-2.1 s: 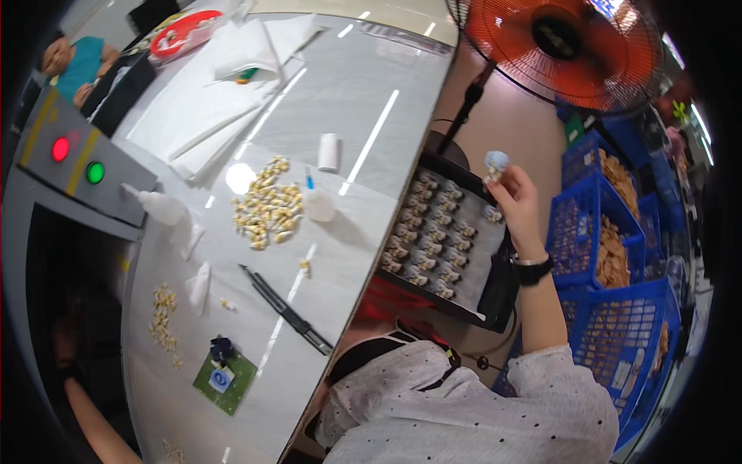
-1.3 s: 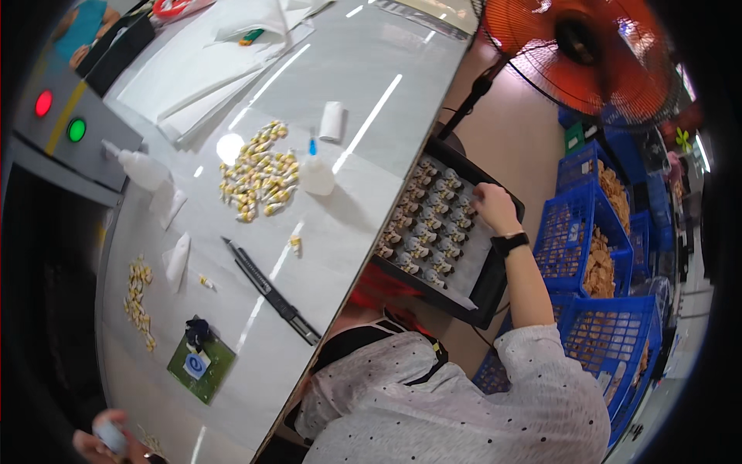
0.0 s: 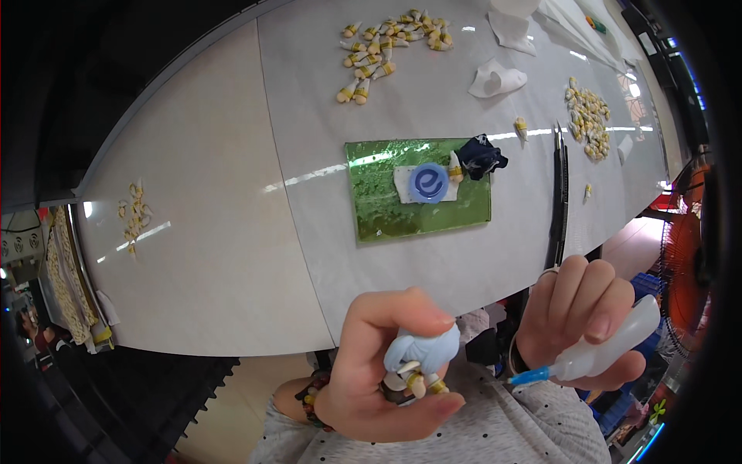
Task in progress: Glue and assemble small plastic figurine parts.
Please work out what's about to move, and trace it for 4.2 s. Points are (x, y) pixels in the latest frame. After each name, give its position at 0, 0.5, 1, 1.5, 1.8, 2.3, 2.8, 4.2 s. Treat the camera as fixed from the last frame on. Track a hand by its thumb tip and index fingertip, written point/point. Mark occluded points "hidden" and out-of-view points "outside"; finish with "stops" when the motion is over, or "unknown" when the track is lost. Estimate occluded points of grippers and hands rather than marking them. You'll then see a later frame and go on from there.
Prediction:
blue-haired figurine: (420, 361) (436, 360) (438, 357) (439, 360) (432, 365) (433, 380) (431, 376) (459, 367)
glue bottle with blue nozzle: (603, 345) (578, 339) (572, 338) (663, 278) (633, 177) stops
black utility knife: (559, 197) (559, 197) (559, 197) (559, 197) (559, 197) (559, 197) (638, 261) (595, 357)
left hand: (456, 407)/(430, 311) (466, 396)/(454, 309) (467, 393)/(461, 305) (465, 394)/(469, 311) (461, 397)/(467, 321) (453, 437)/(465, 360) (444, 437)/(455, 351) (464, 417)/(496, 346)
right hand: (635, 380)/(591, 339) (610, 378)/(549, 326) (612, 372)/(562, 329) (671, 297)/(667, 240) (634, 179)/(640, 166) (552, 214)/(556, 170) (683, 306)/(655, 254) (511, 396)/(509, 381)

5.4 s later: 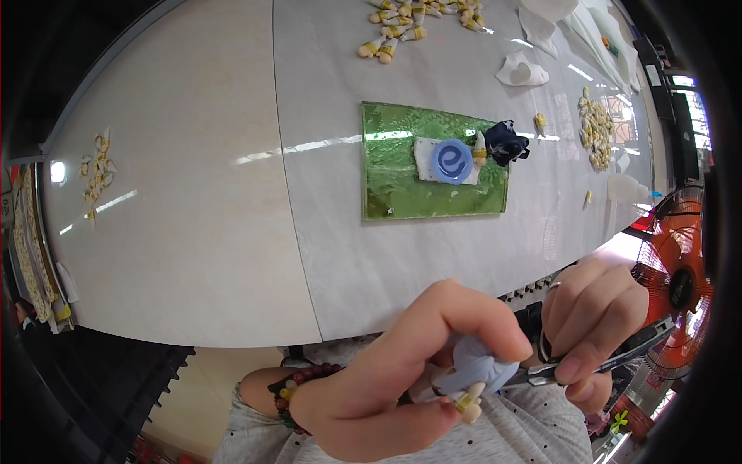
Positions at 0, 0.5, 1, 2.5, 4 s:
blue-haired figurine: (473, 376) (480, 375) (464, 357) (629, 277) (568, 288)
black utility knife: (603, 360) (610, 360) (611, 262) (567, 200) (567, 200)
left hand: (445, 411)/(503, 350) (442, 422)/(505, 359) (450, 398)/(488, 298) unknown
right hand: (549, 410)/(562, 377) (524, 409)/(535, 383) (593, 207)/(603, 197) (625, 299)/(622, 256) (571, 280)/(578, 279)

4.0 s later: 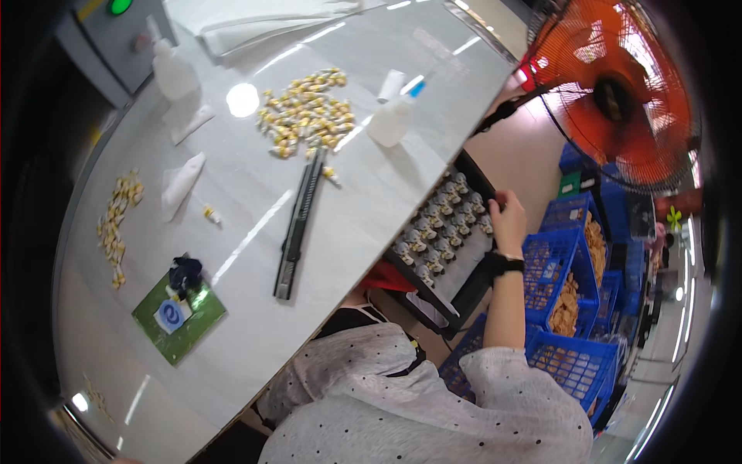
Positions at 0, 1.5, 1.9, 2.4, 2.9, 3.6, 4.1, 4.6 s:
blue-haired figurine: hidden (215, 437) (205, 430) (206, 432) (213, 435) (211, 453) (194, 447) (209, 440)
glue bottle with blue nozzle: (392, 119) (209, 430) (195, 432) (183, 427) (159, 434) (377, 117) (292, 163) (292, 163)
black utility knife: (299, 224) (299, 224) (299, 224) (299, 224) (299, 224) (299, 224) (299, 224) (333, 208)
right hand: (489, 200)/(497, 192) (282, 463)/(245, 402) outside/(241, 409) (263, 451)/(234, 399) outside/(220, 411) (406, 106)/(418, 74) (356, 188)/(358, 154) (339, 183)/(324, 170)

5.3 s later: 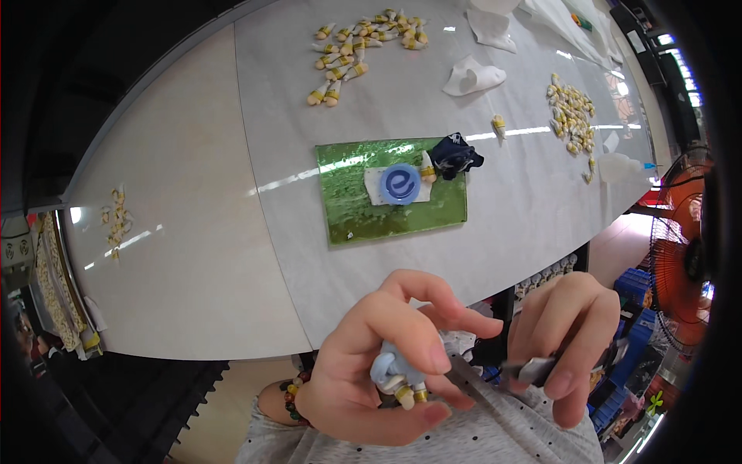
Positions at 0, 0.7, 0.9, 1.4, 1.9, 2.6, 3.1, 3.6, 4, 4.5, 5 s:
blue-haired figurine: (398, 374) (403, 377) (406, 377) (414, 382) (415, 375) (411, 377) (418, 388) (419, 362) (429, 355) (428, 350) (418, 347)
black utility knife: (556, 367) (560, 364) (560, 358) (575, 366) (574, 374) (556, 369) (565, 392) (586, 399) (586, 393) (607, 420) (604, 393)
left hand: (444, 405)/(447, 360) (445, 422)/(453, 357) (443, 422)/(454, 357) (444, 428)/(464, 381) (440, 418)/(456, 365) (441, 420)/(455, 366) (444, 432)/(466, 382) (447, 402)/(461, 353) (459, 396)/(475, 339) (467, 390)/(469, 329) (451, 381)/(458, 327)
right hand: (559, 410)/(548, 366) (503, 414)/(506, 376) (493, 408)/(500, 373) (487, 414)/(499, 385) (467, 409)/(490, 388) (518, 410)/(514, 374) (481, 420)/(498, 395) (469, 410)/(503, 375) (492, 383)/(512, 347) (483, 400)/(522, 372) (473, 386)/(502, 357)

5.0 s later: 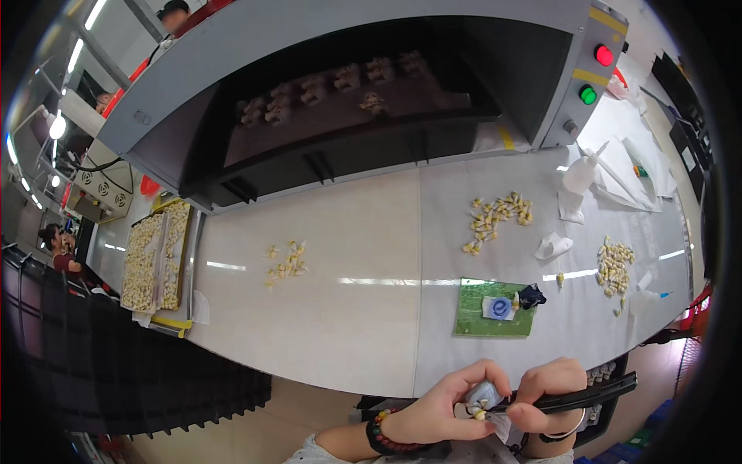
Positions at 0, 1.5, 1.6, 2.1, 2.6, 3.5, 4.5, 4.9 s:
blue-haired figurine: (481, 400) (473, 415) (472, 415) (475, 403) (481, 384) (435, 393) (464, 372) (472, 366)
black utility knife: (574, 398) (559, 419) (559, 418) (561, 406) (590, 353) (567, 326) stops
left hand: (495, 424)/(507, 392) (483, 448)/(499, 409) (483, 448)/(500, 410) (486, 436)/(500, 386) (468, 397)/(491, 349) (428, 424)/(442, 362) (241, 167)/(250, 158) (220, 144)/(224, 140)
right hand: (511, 413)/(528, 409) (513, 430)/(518, 424) (513, 430)/(517, 425) (541, 418)/(542, 414) (586, 332)/(590, 317) (432, 431)/(450, 400) (475, 358)/(494, 336) (456, 372)/(466, 360)

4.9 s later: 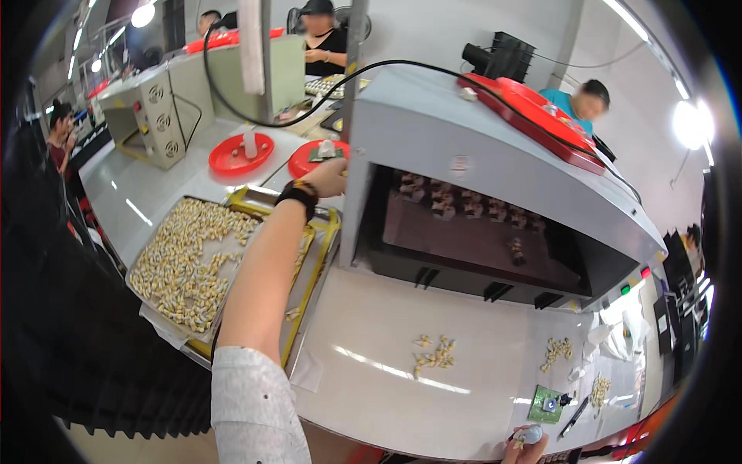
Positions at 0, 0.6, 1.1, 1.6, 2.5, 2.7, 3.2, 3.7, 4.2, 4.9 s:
blue-haired figurine: (527, 436) (548, 442) hidden outside hidden hidden hidden hidden hidden hidden
black power cable: (388, 63) (548, 133) hidden hidden hidden hidden hidden hidden hidden hidden
small white and gold figurine arm: hidden hidden hidden hidden hidden (569, 353) (574, 378) (560, 397) (555, 416) (545, 447)
left hand: (355, 182)/(356, 178) (485, 64)/(442, 51) unknown
right hand: (516, 441)/(521, 433) (531, 457)/(546, 434) unknown

